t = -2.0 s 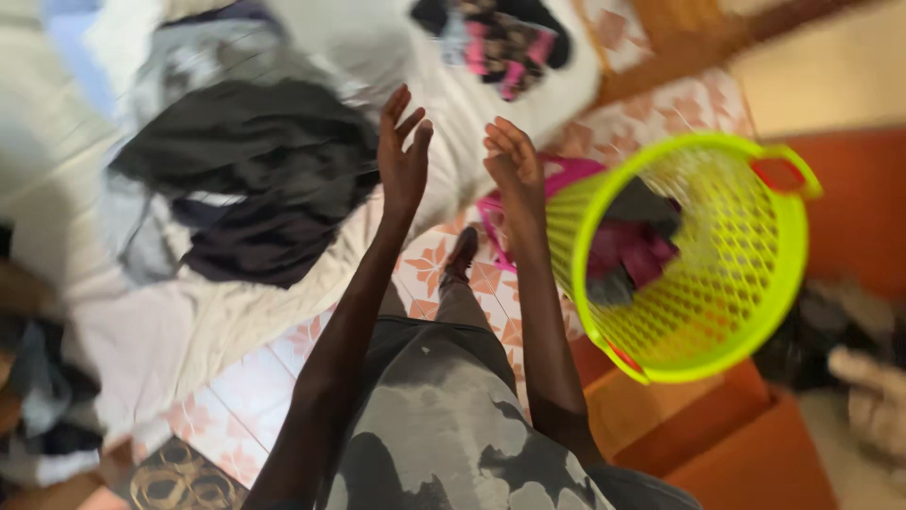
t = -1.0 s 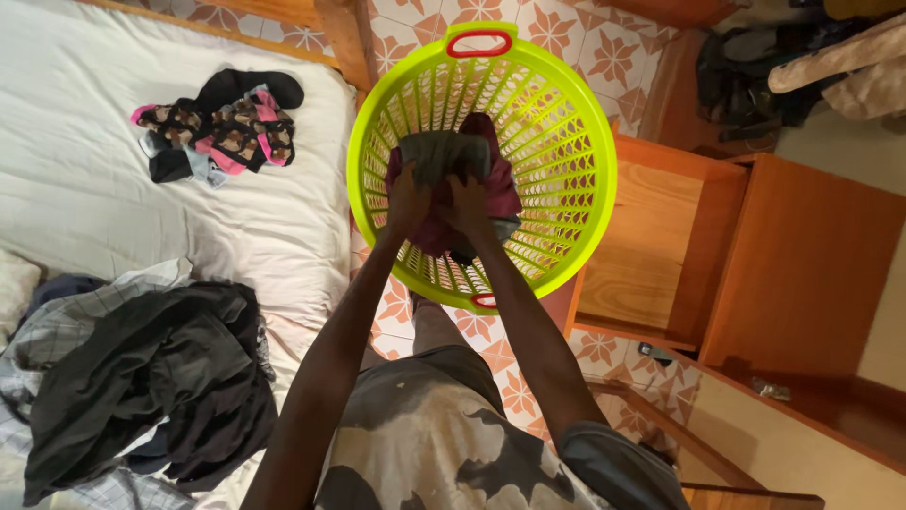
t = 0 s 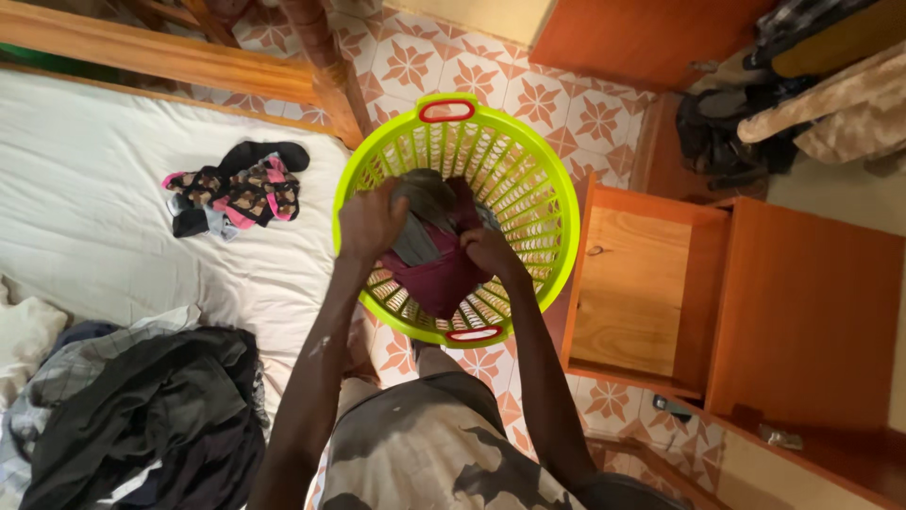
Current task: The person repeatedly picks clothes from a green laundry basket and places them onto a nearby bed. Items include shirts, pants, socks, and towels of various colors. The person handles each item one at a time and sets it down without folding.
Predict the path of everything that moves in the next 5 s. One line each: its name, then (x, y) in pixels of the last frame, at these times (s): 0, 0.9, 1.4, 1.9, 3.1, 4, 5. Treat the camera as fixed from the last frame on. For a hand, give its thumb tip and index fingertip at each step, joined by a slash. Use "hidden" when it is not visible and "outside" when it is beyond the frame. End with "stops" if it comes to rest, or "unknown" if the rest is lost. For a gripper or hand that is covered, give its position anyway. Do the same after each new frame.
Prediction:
maroon garment: (442, 269) (513, 229) (521, 189) (365, 236) outside outside outside
dark gray garment: (420, 213) (425, 232) (423, 239) (398, 308) stops
left hand: (405, 196)/(397, 180) (403, 218)/(403, 186) (445, 282)/(455, 238) (399, 279)/(324, 223) outside outside outside
right hand: (471, 247)/(463, 248) (572, 202)/(564, 205) (608, 153)/(613, 161) (418, 248)/(417, 238) outside outside outside

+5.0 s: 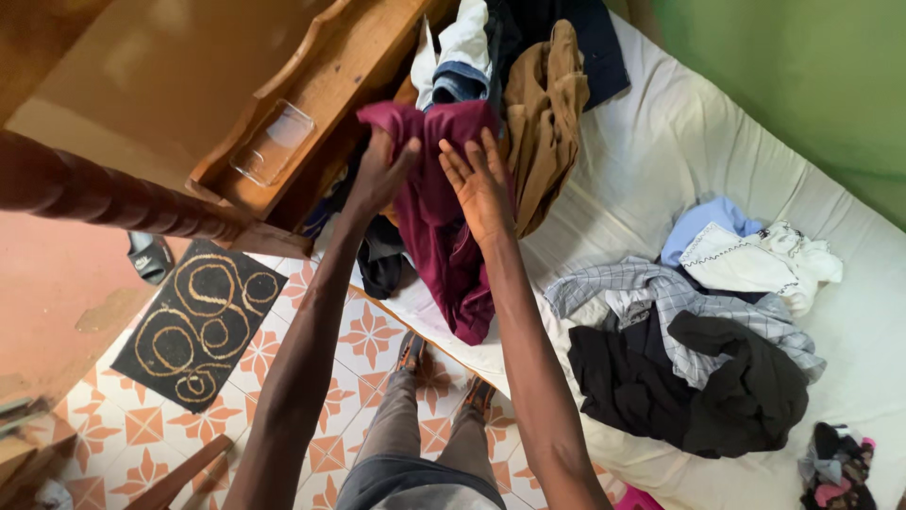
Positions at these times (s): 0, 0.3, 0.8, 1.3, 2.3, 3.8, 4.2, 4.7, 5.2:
maroon garment: (439, 205) (423, 228) stops
left hand: (411, 144)/(399, 125) (439, 196)/(427, 171) (533, 279)/(538, 269) outside/(670, 509) outside outside outside outside outside
right hand: (477, 151)/(483, 133) (485, 198)/(481, 178) (582, 336)/(584, 311) outside outside outside outside outside outside

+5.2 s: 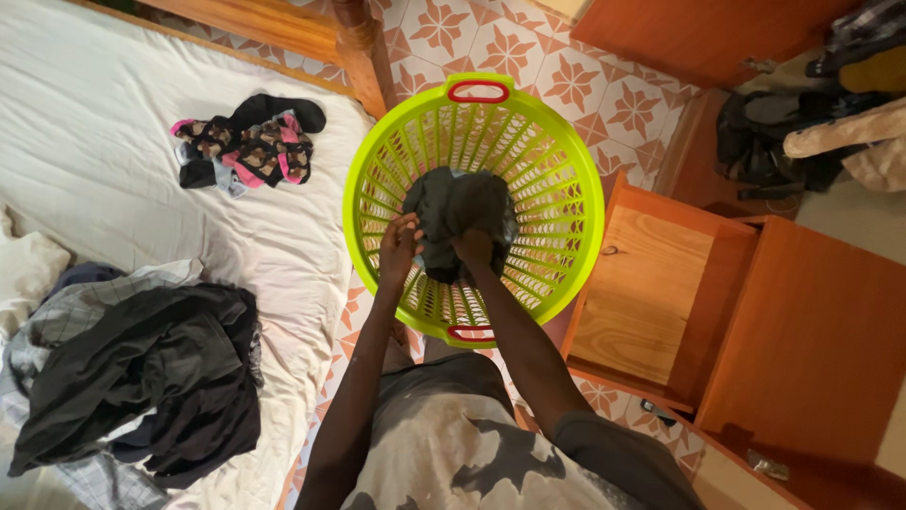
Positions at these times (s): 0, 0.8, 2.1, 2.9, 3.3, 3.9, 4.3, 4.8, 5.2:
dark gray garment: (462, 213) (472, 221) (456, 223) (279, 261) (204, 362) outside outside outside outside
left hand: (411, 225)/(413, 217) (417, 225)/(415, 209) (447, 242)/(437, 214) (242, 336)/(227, 282) (179, 443)/(173, 402) outside outside outside outside
right hand: (443, 235)/(462, 236) (503, 214)/(515, 226) (482, 257)/(508, 253) (349, 358)/(328, 311) (309, 334)/(301, 301) outside outside outside outside

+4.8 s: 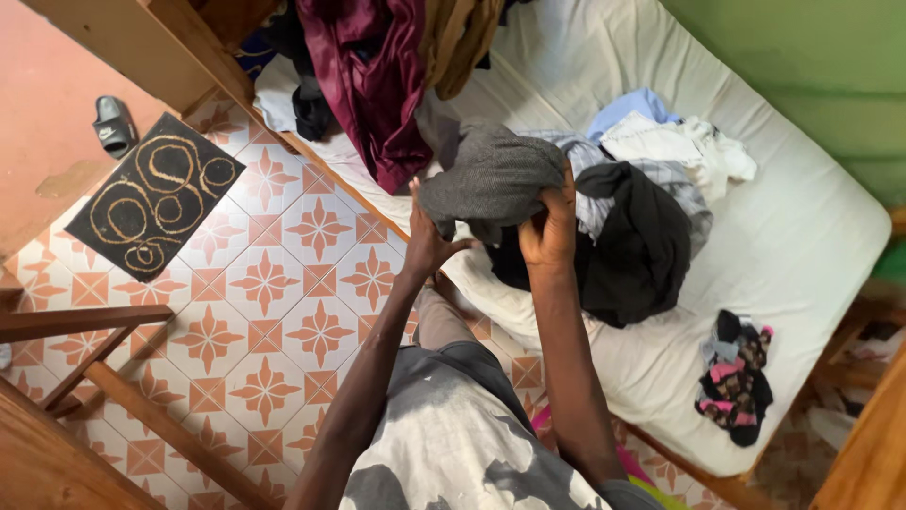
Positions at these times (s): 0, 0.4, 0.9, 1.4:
dark gray garment: (493, 177) (513, 88) outside outside
left hand: (476, 244)/(430, 190) (427, 165)/(421, 130) (406, 25)/(390, 11) outside
right hand: (540, 191)/(549, 156) (606, 96)/(618, 64) outside outside

